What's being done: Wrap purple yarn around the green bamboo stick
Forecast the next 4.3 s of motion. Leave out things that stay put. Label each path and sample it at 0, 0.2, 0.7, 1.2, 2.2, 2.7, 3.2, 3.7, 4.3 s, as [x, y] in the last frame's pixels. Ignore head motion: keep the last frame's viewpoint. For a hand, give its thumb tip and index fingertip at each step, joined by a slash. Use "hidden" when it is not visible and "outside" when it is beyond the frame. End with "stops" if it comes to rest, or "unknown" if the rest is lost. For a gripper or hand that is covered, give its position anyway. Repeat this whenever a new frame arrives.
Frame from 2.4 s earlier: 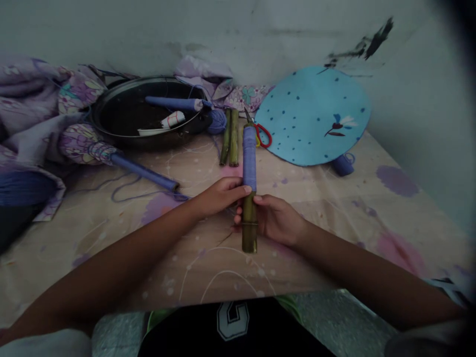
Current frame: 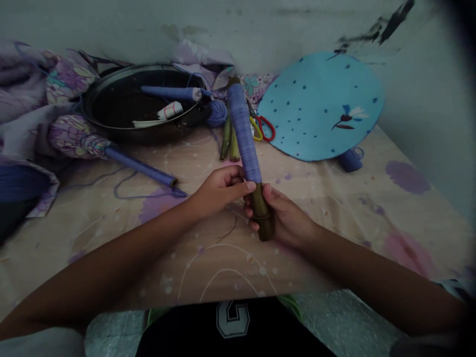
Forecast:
green bamboo stick wrapped in purple yarn: [249, 162] [254, 160] [247, 161] [246, 158] [254, 164] [240, 154] [246, 148] [242, 152] [244, 144]
left hand: [258, 187]/[253, 186] [258, 185]/[254, 182] [260, 187]/[253, 186] [260, 187]/[256, 189] [263, 188]/[256, 188] [259, 189]/[256, 182] [262, 192]/[264, 190] [260, 186]/[254, 189] [260, 185]/[256, 186]

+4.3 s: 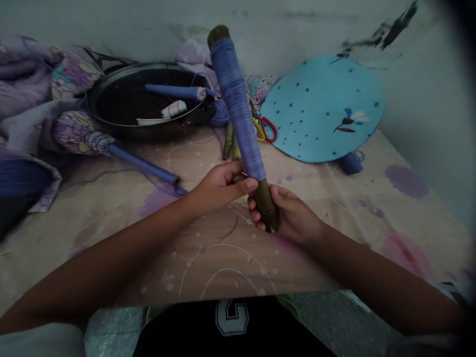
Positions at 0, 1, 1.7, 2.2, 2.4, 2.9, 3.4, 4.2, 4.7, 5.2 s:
green bamboo stick wrapped in purple yarn: [248, 144] [246, 141] [251, 158] [234, 143] [237, 143] [240, 145] [234, 145] [234, 141] [235, 146] [241, 148]
left hand: [264, 185]/[259, 186] [265, 182]/[259, 181] [269, 186]/[255, 189] [260, 173]/[249, 173] [259, 174]/[249, 175] [260, 174]/[249, 174] [256, 173]/[247, 170] [256, 174]/[246, 172] [257, 179]/[252, 178] [256, 178]/[249, 180]
right hand: [271, 186]/[255, 195] [269, 191]/[256, 195] [269, 190]/[251, 195] [265, 190]/[249, 195] [265, 187]/[245, 194] [265, 184]/[247, 194] [261, 196]/[259, 187] [264, 184]/[253, 192] [269, 185]/[255, 188] [265, 184]/[249, 192]

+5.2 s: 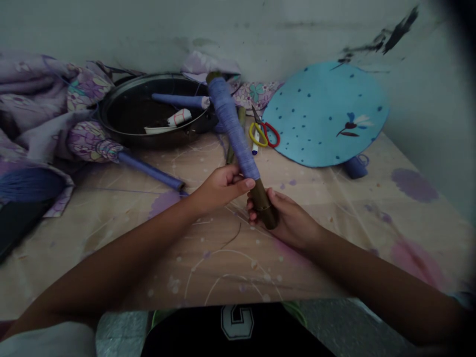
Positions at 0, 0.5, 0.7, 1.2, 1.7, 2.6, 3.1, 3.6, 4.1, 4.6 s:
green bamboo stick wrapped in purple yarn: [245, 155] [247, 159] [243, 158] [246, 161] [249, 161] [252, 156] [249, 162] [251, 159] [251, 166] [254, 160]
large ball of purple yarn: [31, 185] [31, 185] [31, 185] [31, 185] [31, 185] [31, 185] [31, 185] [30, 185] [73, 219] [92, 227]
left hand: [260, 184]/[253, 186] [261, 189]/[253, 187] [260, 186]/[252, 183] [263, 189]/[254, 187] [266, 190]/[256, 186] [265, 191]/[255, 182] [266, 194]/[255, 184] [266, 192]/[254, 181] [265, 187]/[254, 181] [264, 191]/[255, 183]
right hand: [269, 190]/[253, 197] [265, 194]/[247, 204] [269, 191]/[252, 194] [265, 193]/[249, 202] [265, 194]/[253, 199] [265, 201]/[255, 193] [261, 201]/[256, 200] [263, 195]/[254, 199] [269, 192]/[258, 194] [266, 191]/[255, 193]

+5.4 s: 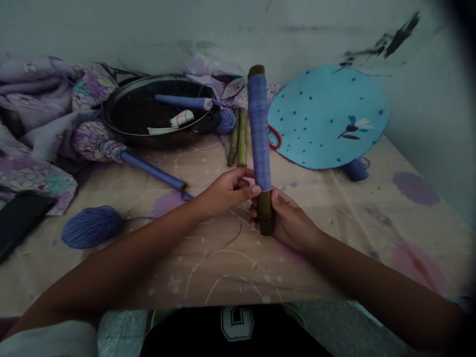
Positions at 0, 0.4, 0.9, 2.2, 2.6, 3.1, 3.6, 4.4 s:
green bamboo stick wrapped in purple yarn: [261, 156] [254, 164] [263, 164] [255, 159] [255, 163] [248, 169] [254, 161] [254, 162]
left hand: [265, 190]/[260, 185] [261, 190]/[256, 189] [271, 201]/[265, 191] [269, 196]/[261, 193] [266, 195]/[259, 192] [271, 199]/[261, 198] [267, 196]/[261, 192] [268, 195]/[261, 192]

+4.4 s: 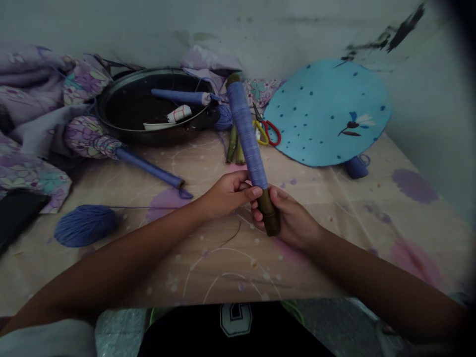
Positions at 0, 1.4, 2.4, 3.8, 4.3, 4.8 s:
green bamboo stick wrapped in purple yarn: [254, 159] [258, 162] [263, 160] [259, 172] [257, 170] [262, 166]
left hand: [267, 193]/[261, 189] [278, 203]/[263, 198] [275, 204]/[261, 197] [271, 201]/[267, 196] [274, 203]/[261, 200] [274, 201]/[267, 196]
right hand: [269, 189]/[258, 195] [271, 191]/[265, 204] [277, 187]/[261, 203] [279, 181]/[259, 204] [270, 181]/[258, 206] [277, 182]/[259, 205]

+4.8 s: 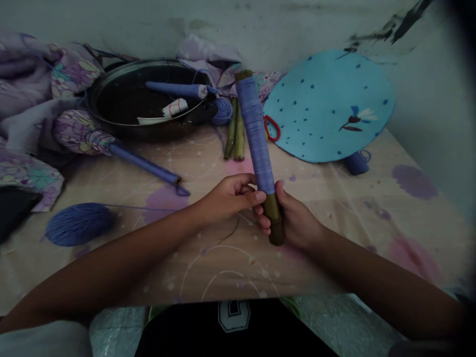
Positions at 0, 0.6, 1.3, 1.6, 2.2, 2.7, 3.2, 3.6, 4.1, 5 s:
green bamboo stick wrapped in purple yarn: [261, 162] [262, 161] [255, 158] [261, 152] [264, 155] [249, 152] [252, 141] [248, 151] [246, 149] [254, 150]
left hand: [273, 197]/[265, 193] [271, 198]/[267, 194] [265, 193]/[262, 190] [273, 196]/[269, 194] [268, 191]/[263, 190] [267, 187]/[258, 186] [268, 190]/[263, 189] [268, 189]/[262, 189] [267, 189]/[259, 188] [268, 191]/[263, 189]
right hand: [276, 178]/[257, 202] [275, 175]/[261, 201] [278, 182]/[260, 197] [274, 182]/[258, 203] [275, 180]/[257, 201] [280, 184]/[258, 194] [272, 185]/[255, 198] [269, 182]/[256, 200] [272, 182]/[257, 196] [265, 181]/[256, 199]

